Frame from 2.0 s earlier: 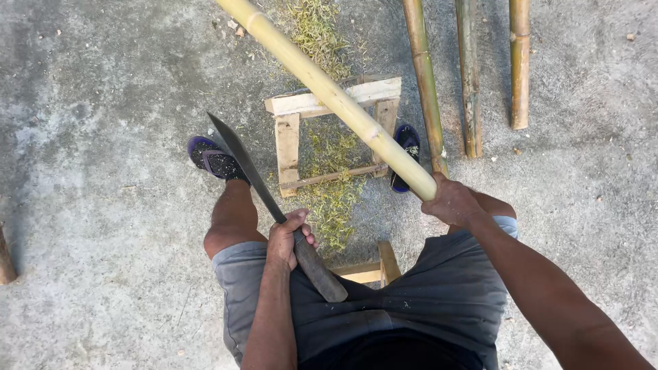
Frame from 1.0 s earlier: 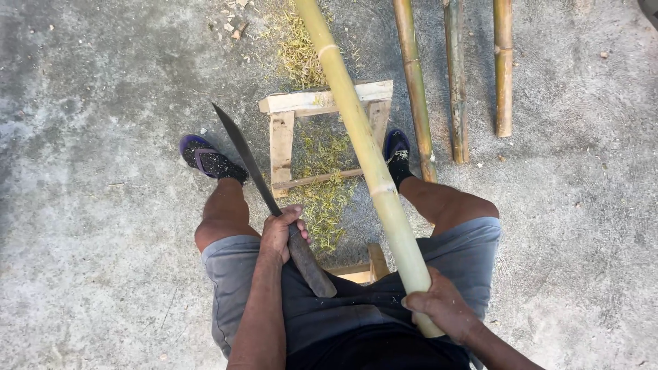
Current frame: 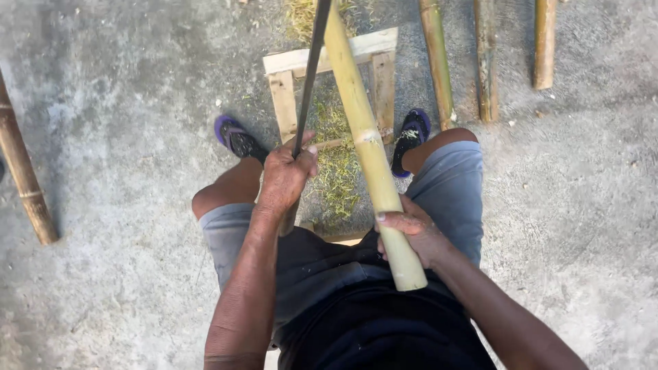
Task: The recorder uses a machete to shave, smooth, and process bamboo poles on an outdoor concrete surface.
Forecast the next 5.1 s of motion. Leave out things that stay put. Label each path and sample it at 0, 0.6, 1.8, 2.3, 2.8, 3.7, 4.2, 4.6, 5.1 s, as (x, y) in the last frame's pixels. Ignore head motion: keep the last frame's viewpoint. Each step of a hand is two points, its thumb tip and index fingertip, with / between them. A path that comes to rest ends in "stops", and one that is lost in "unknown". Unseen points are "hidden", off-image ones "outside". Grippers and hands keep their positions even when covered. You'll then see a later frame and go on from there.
machete with wooden handle: (306, 103) (411, 197) (401, 181) (389, 114) (378, 121) (394, 126) (389, 132) (366, 112) (363, 104)
pale shaved bamboo pole: (362, 121) (388, 138) (381, 133) (379, 131) (380, 134) (380, 133) (376, 135) (376, 133) (382, 129)
left hand: (313, 148)/(312, 135) (380, 212)/(358, 194) (368, 195)/(343, 185) (352, 143)/(350, 162) (357, 144)/(338, 152) (370, 150)/(354, 152) (367, 151)/(345, 152) (352, 131)/(338, 140) (349, 128)/(339, 137)
right hand: (381, 215)/(377, 196) (401, 234)/(403, 204) (398, 229)/(400, 200) (398, 228)/(399, 203) (398, 227)/(400, 204) (399, 225)/(396, 201) (391, 229)/(398, 201) (391, 232)/(400, 198) (405, 221)/(392, 204)

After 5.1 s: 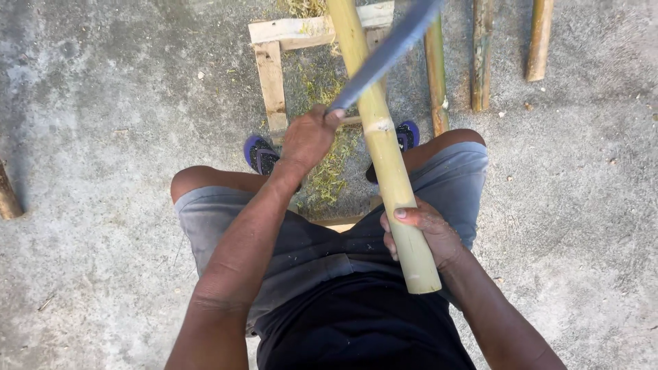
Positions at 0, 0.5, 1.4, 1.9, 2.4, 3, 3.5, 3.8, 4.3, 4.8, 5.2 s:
machete with wooden handle: (356, 87) (391, 104) (376, 98) (353, 62) (362, 74) (341, 54) (388, 95) (346, 35) (358, 59) (378, 92) (379, 96)
pale shaved bamboo pole: (375, 114) (381, 111) (386, 115) (385, 114) (387, 114) (386, 114) (391, 112) (390, 114) (386, 117) stops
left hand: (340, 112)/(330, 122) (366, 122)/(351, 130) (356, 118)/(337, 126) (347, 76)/(327, 92) (351, 90)/(338, 103) (334, 66)/(318, 83) (371, 113)/(353, 114) (341, 45)/(331, 58) (346, 71)/(327, 84) (357, 105)/(339, 114) (358, 121)/(346, 132)
right hand: (397, 214)/(384, 195) (400, 216)/(391, 193) (404, 217)/(403, 193) (406, 219)/(403, 193) (405, 221)/(404, 196) (408, 219)/(397, 194) (419, 213)/(396, 196) (414, 217)/(396, 198) (409, 221)/(395, 198) (407, 221)/(399, 196) (402, 226)/(400, 202)

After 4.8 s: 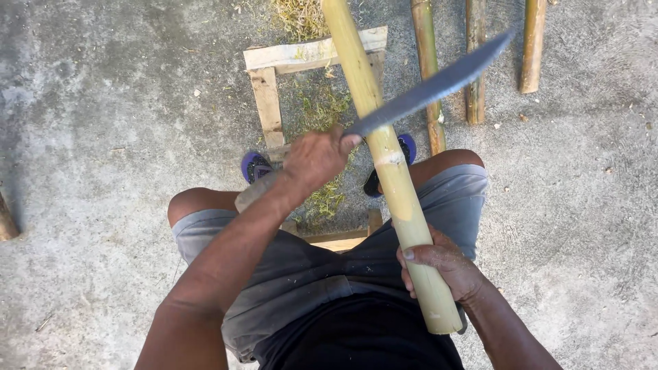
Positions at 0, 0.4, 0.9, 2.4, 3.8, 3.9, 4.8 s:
machete with wooden handle: (375, 120) (376, 124) (328, 17) (399, 147) (400, 131) (393, 119) (328, 10)
left hand: (355, 135)/(336, 141) (355, 150)/(344, 159) (322, 29)/(307, 46) (371, 162)/(351, 170) (377, 148)/(356, 146) (372, 139)/(350, 129) (325, 14)/(307, 28)
right hand: (406, 254)/(397, 224) (401, 258)/(399, 229) (402, 256)/(400, 228) (407, 256)/(398, 231) (435, 248)/(397, 229) (434, 251)/(397, 230) (422, 244)/(396, 224)

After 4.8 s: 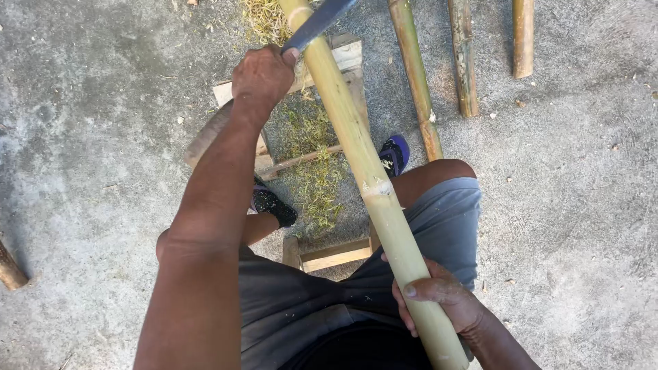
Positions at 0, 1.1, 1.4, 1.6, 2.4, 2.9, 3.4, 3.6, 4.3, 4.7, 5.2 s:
machete with wooden handle: (295, 43) (378, 165) (367, 161) (355, 161) (371, 164) (365, 170) (366, 174) (360, 158) (359, 133) (313, 49) (312, 36)
pale shaved bamboo pole: (368, 171) (379, 178) (375, 181) (375, 180) (371, 171) (368, 174) (371, 175) (371, 172) (385, 172) (386, 162) (384, 171)
left hand: (291, 49)/(276, 62) (363, 184)/(343, 177) (354, 178)/(334, 183) (345, 176)/(332, 178) (352, 186)/(335, 186) (350, 189)/(332, 190) (353, 193)/(335, 187) (346, 181)/(330, 189) (346, 152)/(330, 161) (307, 61)/(297, 80) (308, 42)/(299, 55)
right hand: (410, 286)/(385, 258) (418, 288)/(392, 260) (415, 289)/(391, 260) (410, 287)/(396, 260) (414, 322)/(427, 272) (407, 323)/(435, 266) (413, 325)/(436, 267) (412, 326)/(432, 265) (464, 345)/(436, 296) (465, 337)/(438, 288) (469, 345)/(437, 296)

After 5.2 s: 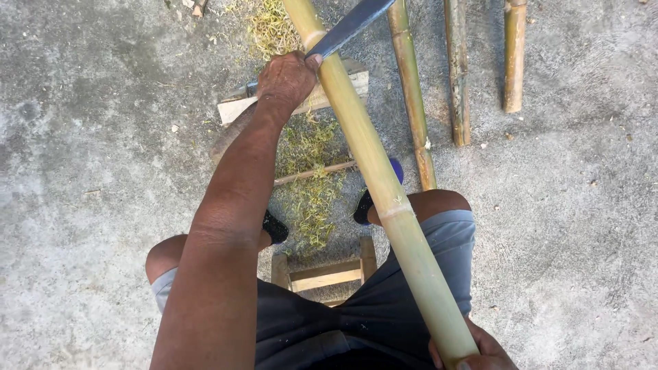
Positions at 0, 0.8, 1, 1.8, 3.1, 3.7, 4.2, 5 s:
machete with wooden handle: (321, 49) (323, 54) (341, 83) (347, 104) (383, 179) (381, 197) (359, 201) (368, 195)
pale shaved bamboo pole: (383, 185) (385, 184) (387, 183) (384, 186) (388, 191) (393, 200) (388, 202) (386, 197)
left hand: (317, 56)/(306, 67) (317, 64)/(306, 80) (334, 92)/(320, 109) (331, 115)/(314, 124) (359, 202)/(348, 202) (356, 225)/(337, 225) (348, 216)/(322, 220) (353, 214)/(330, 216)
right hand: (465, 364)/(432, 312) (458, 356)/(433, 307) (461, 355)/(436, 306) (458, 359)/(433, 305) (460, 364)/(434, 318) (460, 363)/(436, 314) (448, 365)/(432, 308) (441, 363)/(434, 302)

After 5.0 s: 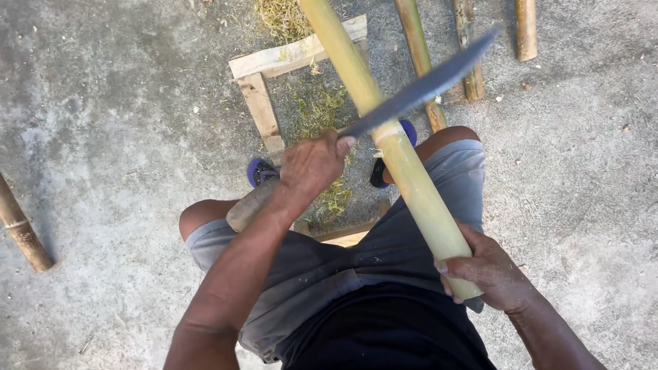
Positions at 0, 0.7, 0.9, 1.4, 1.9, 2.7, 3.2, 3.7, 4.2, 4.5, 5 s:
machete with wooden handle: (365, 123) (369, 111) (396, 150) (316, 48) (307, 25) (352, 89) (298, 29) (352, 78) (316, 44) (388, 119) (314, 33)
pale shaved bamboo pole: (381, 121) (376, 123) (381, 127) (382, 139) (384, 143) (383, 136) (380, 142) (391, 146) (390, 133) (390, 123) (395, 142)
left hand: (351, 140)/(332, 149) (353, 132)/(339, 142) (376, 165)/(355, 170) (307, 59)/(296, 78) (301, 32)/(295, 43) (335, 104)/(320, 116) (290, 38)/(283, 55) (332, 98)/(319, 114) (309, 50)/(302, 72) (358, 137)/(344, 148) (309, 40)/(298, 60)
right hand: (437, 264)/(435, 222) (433, 263)/(432, 217) (432, 265)/(437, 216) (435, 289)/(443, 236) (450, 293)/(444, 241) (439, 285)/(439, 230) (434, 284)/(440, 225) (451, 294)/(451, 244) (460, 272)/(437, 240) (454, 261)/(437, 239) (473, 286)/(453, 289)

